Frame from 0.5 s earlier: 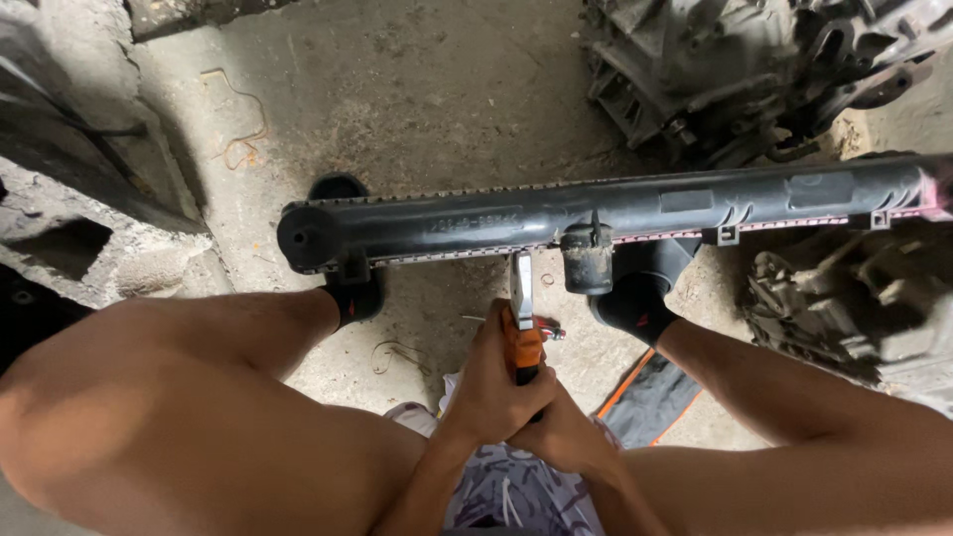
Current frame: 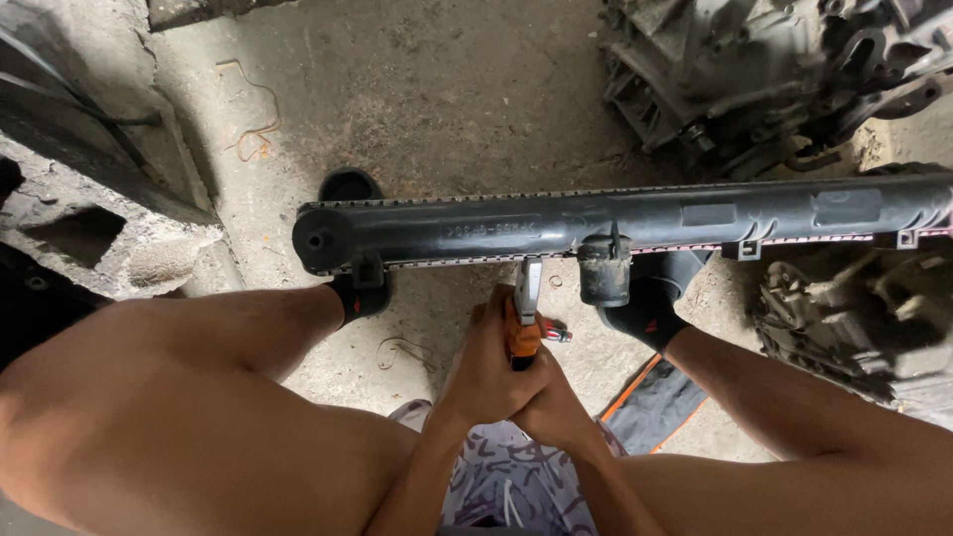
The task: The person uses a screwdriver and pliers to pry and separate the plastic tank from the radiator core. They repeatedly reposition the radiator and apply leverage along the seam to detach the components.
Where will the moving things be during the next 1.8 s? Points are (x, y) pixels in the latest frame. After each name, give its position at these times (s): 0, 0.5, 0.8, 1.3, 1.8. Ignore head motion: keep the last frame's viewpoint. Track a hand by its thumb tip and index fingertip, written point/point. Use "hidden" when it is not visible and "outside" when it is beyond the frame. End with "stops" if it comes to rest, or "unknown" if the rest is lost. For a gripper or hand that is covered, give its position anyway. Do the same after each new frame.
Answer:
orange-handled locking pliers: (524, 317) (525, 317) (527, 317) (534, 329) (541, 341)
left hand: (544, 354)/(531, 313) (544, 341)/(536, 303) (544, 348)/(529, 308) (559, 363)/(550, 341) (569, 386)/(554, 368)
right hand: (495, 395)/(494, 344) (496, 370)/(493, 336) (496, 372)/(493, 335) (505, 421)/(514, 350) (512, 443)/(519, 385)

